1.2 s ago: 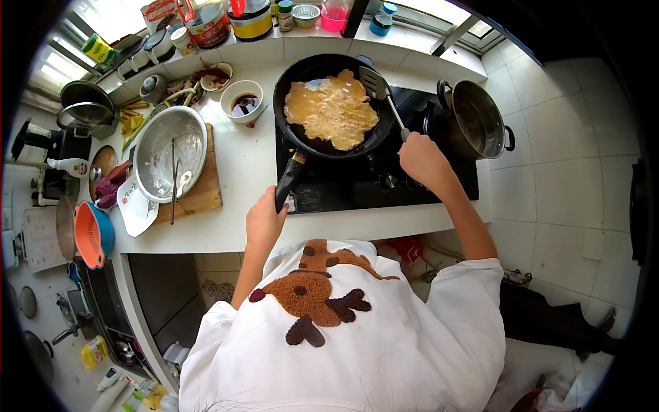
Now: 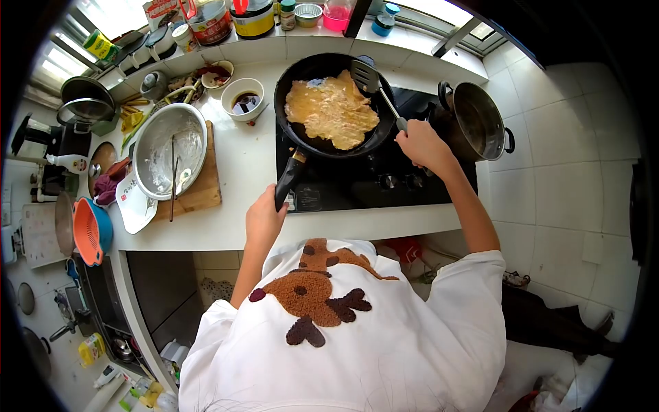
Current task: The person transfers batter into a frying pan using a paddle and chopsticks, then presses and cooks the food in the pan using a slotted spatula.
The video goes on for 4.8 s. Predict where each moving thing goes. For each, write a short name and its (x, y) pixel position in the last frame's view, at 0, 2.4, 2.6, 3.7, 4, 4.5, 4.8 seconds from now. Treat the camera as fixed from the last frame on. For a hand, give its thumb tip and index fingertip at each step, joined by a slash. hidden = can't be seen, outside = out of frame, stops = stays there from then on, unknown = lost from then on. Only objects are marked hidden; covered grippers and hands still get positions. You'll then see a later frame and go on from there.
slotted metal spatula with grey handle: (387, 99) (391, 108) (389, 113) (390, 111) (377, 127) (375, 130) (353, 115)
right hand: (401, 134)/(410, 147) (406, 149)/(416, 148) (402, 157)/(412, 154) (404, 154)/(410, 141) (397, 144)/(390, 158) (397, 144)/(392, 158) (373, 133)/(376, 148)

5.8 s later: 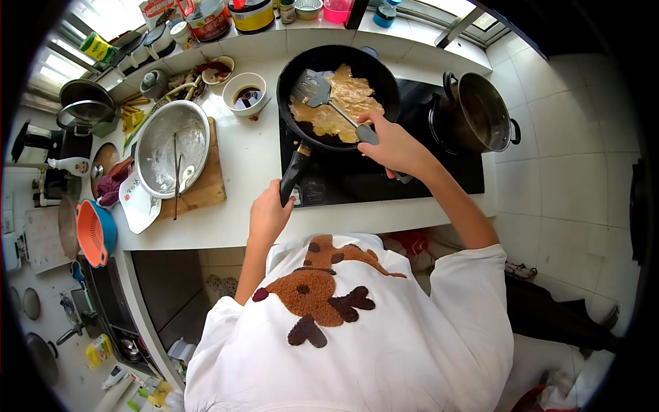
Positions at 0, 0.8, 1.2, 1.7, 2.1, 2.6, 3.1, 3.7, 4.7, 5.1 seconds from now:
slotted metal spatula with grey handle: (345, 115) (345, 119) (380, 107) (373, 113) (386, 117) (377, 136) (360, 141) (361, 134) (352, 134) (379, 136)
left hand: (292, 195)/(280, 182) (294, 200)/(294, 193) stops
right hand: (360, 143)/(365, 128) (357, 139)/(362, 131) (390, 122)/(396, 119) (388, 119)/(392, 118) (398, 135)/(405, 130) (390, 161)/(396, 156) (377, 165)/(383, 159) (375, 162)/(383, 156) (375, 160)/(382, 152) (388, 164)/(397, 155)

